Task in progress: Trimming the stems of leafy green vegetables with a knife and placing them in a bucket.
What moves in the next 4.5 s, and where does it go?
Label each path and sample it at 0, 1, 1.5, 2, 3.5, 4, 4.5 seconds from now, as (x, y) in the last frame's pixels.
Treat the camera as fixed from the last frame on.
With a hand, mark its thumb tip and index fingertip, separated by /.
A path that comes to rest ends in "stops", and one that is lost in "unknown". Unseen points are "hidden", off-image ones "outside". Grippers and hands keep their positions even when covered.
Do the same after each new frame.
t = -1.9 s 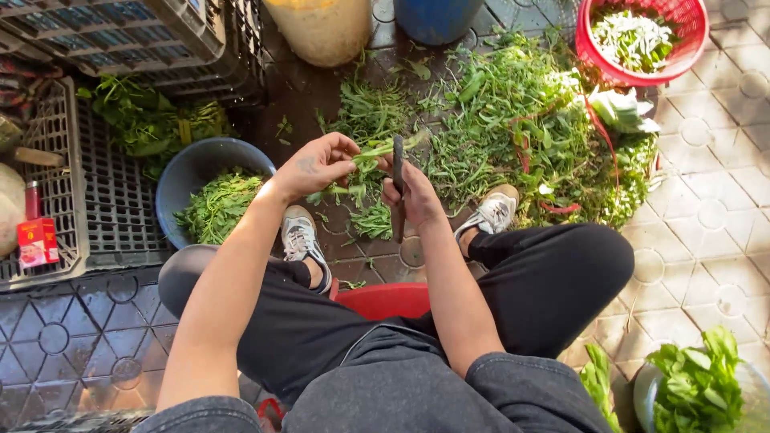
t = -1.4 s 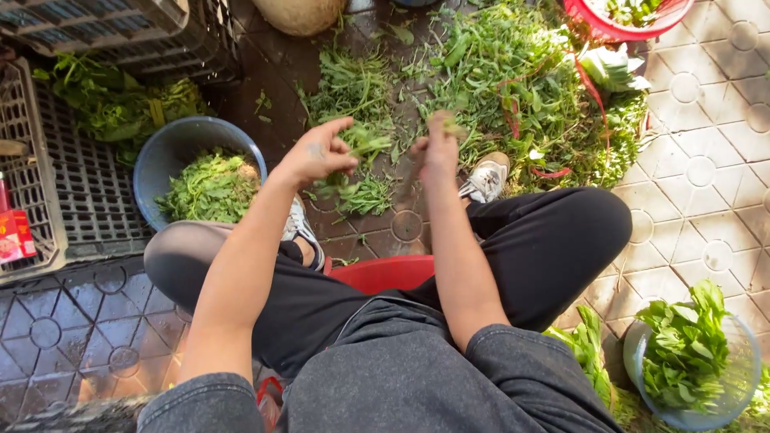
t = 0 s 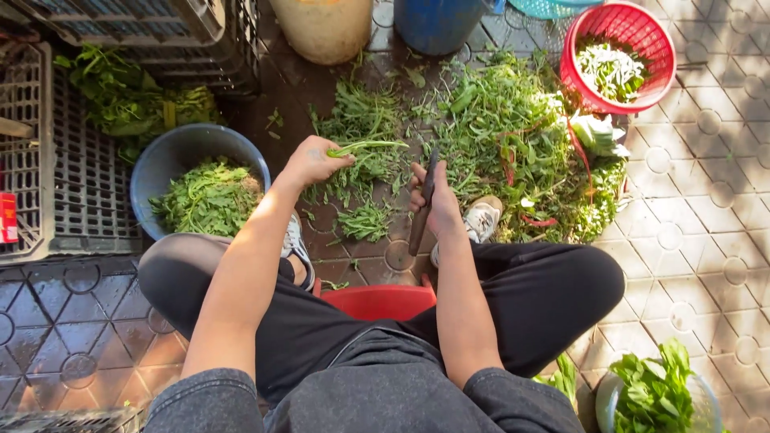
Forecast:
dark metal knife: (425, 200) (417, 202) (398, 207) (388, 214) (388, 228) (396, 197) (441, 175)
small bunch of green stems: hidden hidden hidden hidden (334, 132) (361, 158) (341, 144)
right hand: (441, 160)/(411, 163) (436, 170)/(420, 170) (398, 218)/(392, 216) (382, 222)/(387, 218) (387, 229)/(386, 227) (380, 199)/(380, 200) (429, 174)/(432, 168)

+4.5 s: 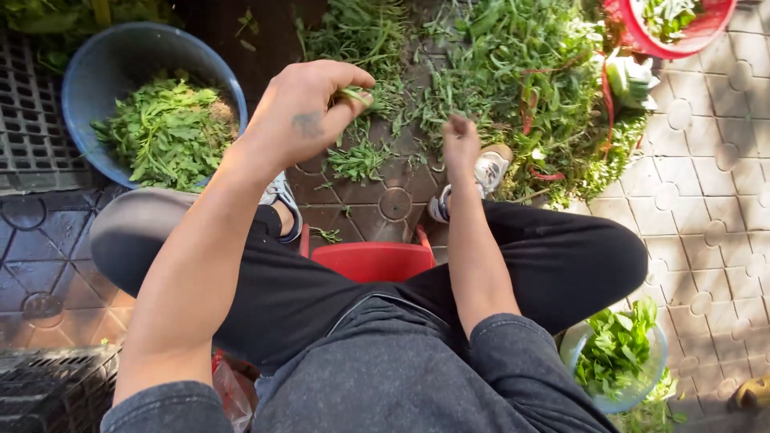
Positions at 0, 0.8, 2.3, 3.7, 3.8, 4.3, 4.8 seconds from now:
dark metal knife: (457, 125) (406, 145) (425, 160) (421, 143) (411, 157) (380, 153) (441, 128)
small bunch of green stems: (359, 96) (342, 104) (360, 120) hidden hidden hidden hidden
left hand: (359, 100)/(370, 87) (337, 107)/(334, 99) (361, 123)/(360, 123) (318, 16)/outside (311, 87)/(310, 39) (309, 127)/(300, 94) (375, 127)/(371, 114)
right hand: (444, 123)/(448, 115) (383, 142)/(385, 143) (477, 113)/(449, 112) (418, 137)/(421, 127) (408, 150)/(403, 144) (371, 158)/(379, 158) (412, 122)/(416, 114)

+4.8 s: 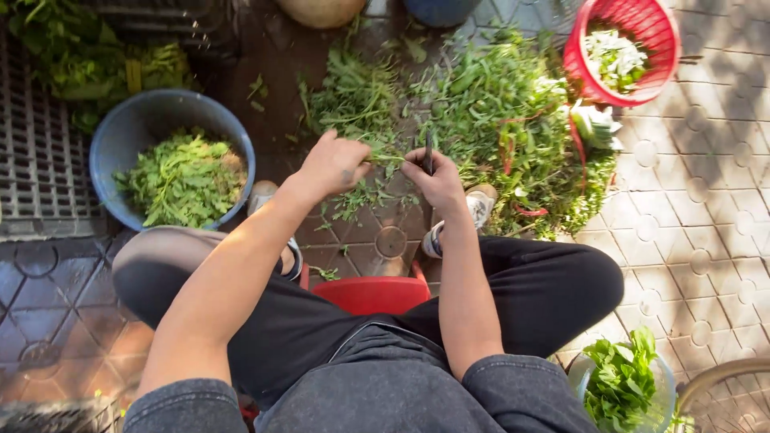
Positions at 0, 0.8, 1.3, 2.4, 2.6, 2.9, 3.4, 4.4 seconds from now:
dark metal knife: (428, 166) (416, 191) (398, 191) (415, 177) (387, 182) (407, 190) (397, 176) (403, 144)
leafy green sprig: (380, 159) (362, 141) hidden hidden hidden hidden hidden hidden
thin green sprig: hidden hidden hidden (379, 136) (374, 145) (338, 13) hidden hidden
left hand: (370, 168)/(365, 156) (358, 136)/(346, 156) (330, 81)/(310, 81) (370, 136)/(364, 140) (369, 141)/(366, 147) (329, 4)/(323, 11) (298, 109)/(291, 72) (305, 138)/(286, 122)
right hand: (402, 161)/(406, 155) (459, 145)/(434, 143) (393, 183)/(391, 178) (432, 139)/(399, 139) (391, 144)/(383, 134) (447, 152)/(426, 157) (390, 173)/(392, 172) (386, 142)/(392, 141)

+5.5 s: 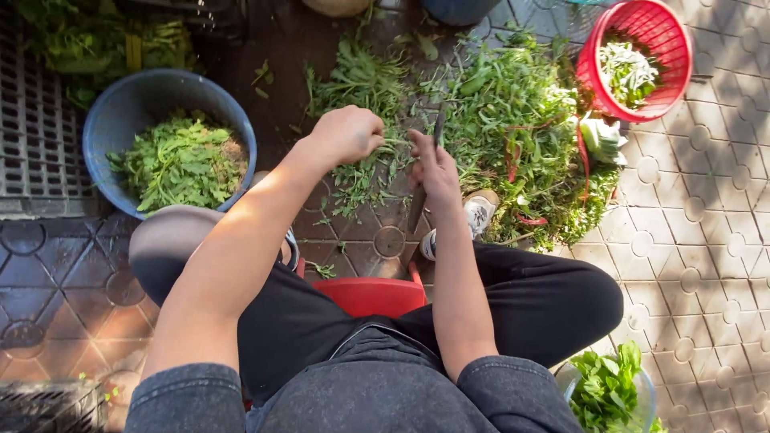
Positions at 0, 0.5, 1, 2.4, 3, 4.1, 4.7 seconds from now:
dark metal knife: (427, 168) (403, 177) (425, 162) (442, 189) (412, 198) (402, 136) (446, 156)
bunch of leafy green stalks: (390, 143) (383, 146) (363, 131) (377, 137) (382, 144) (278, 68) (388, 149)
left hand: (382, 142)/(372, 148) (371, 153)/(365, 160) (353, 140)/(352, 138) (389, 154)/(389, 133) (375, 154)/(371, 163) (304, 65)/(302, 81) (382, 154)/(383, 146)
right hand: (421, 143)/(407, 140) (426, 139)/(414, 129) (410, 160)/(415, 152) (436, 158)/(431, 157) (418, 154)/(399, 148) (395, 137)/(398, 133) (419, 152)/(419, 148)

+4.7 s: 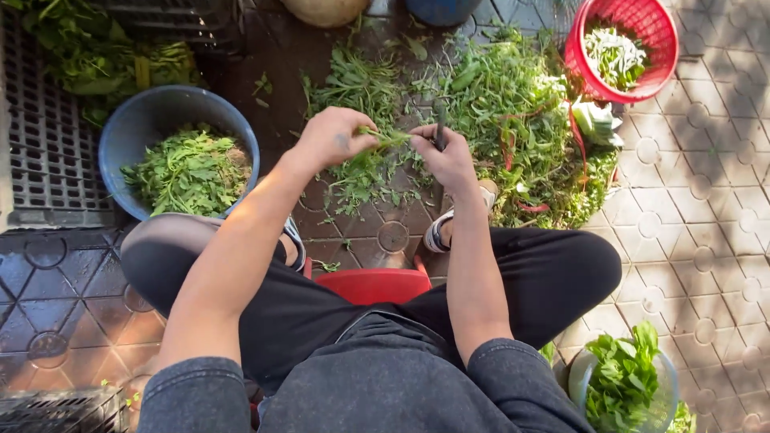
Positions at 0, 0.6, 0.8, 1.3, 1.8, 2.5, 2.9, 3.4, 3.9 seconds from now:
dark metal knife: (439, 142) (402, 185) (409, 179) (383, 219) (390, 178) (413, 174) (393, 194) (413, 192) (400, 208)
bunch of leafy green stalks: (383, 140) (381, 139) (369, 157) (300, 91) (293, 77) (373, 154) (360, 139) (337, 15) hidden
left hand: (377, 144)/(377, 137) (374, 147)/(373, 150) (374, 157)/(370, 163) (331, 107)/(312, 63) (302, 40)/(320, 51) (390, 161)/(392, 159) (349, 143)/(349, 146) (329, 15)/(323, 21) unknown
right hand: (413, 141)/(412, 137) (405, 143)/(395, 137) (450, 133)/(427, 134) (347, 217)/(346, 214) (373, 153)/(373, 151) (422, 130)/(421, 129) (396, 145)/(379, 144) (447, 162)/(430, 165) (408, 171)/(399, 178)

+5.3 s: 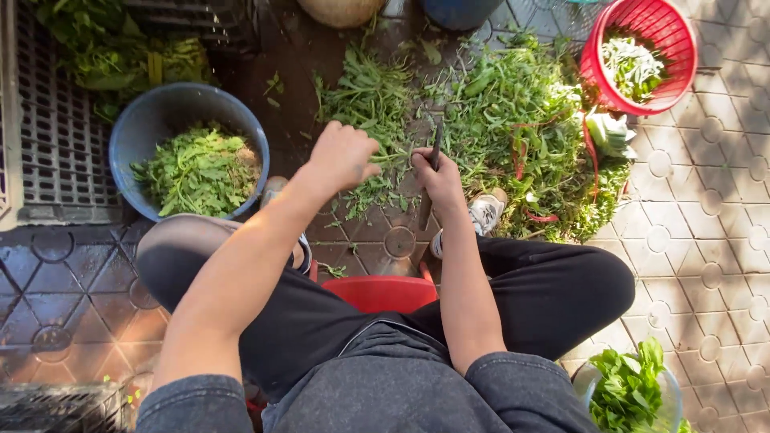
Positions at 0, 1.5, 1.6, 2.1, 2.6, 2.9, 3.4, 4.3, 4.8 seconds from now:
dark metal knife: (431, 173) (400, 166) (409, 165) (418, 184) (424, 197) (399, 202) (388, 166) (398, 186) (402, 193)
bunch of leafy green stalks: (387, 156) (331, 95) (356, 126) (377, 135) (351, 133) (338, 107) (303, 84) (356, 141) (337, 70)
left hand: (381, 169)/(370, 158) (342, 90)/(344, 93) (361, 113)/(360, 110) (384, 136)/(384, 136) (368, 148)/(371, 121) (338, 108)/(353, 67) (331, 62)/(325, 85) (372, 144)/(360, 149) (361, 55)/(342, 56)
right hand: (415, 158)/(414, 154) (386, 158)/(387, 156) (390, 159)/(391, 156) (440, 148)/(411, 139) (462, 158)/(446, 167) (388, 173)/(385, 172) (369, 145)/(375, 147) (415, 153)/(396, 135) (434, 153)/(417, 159)

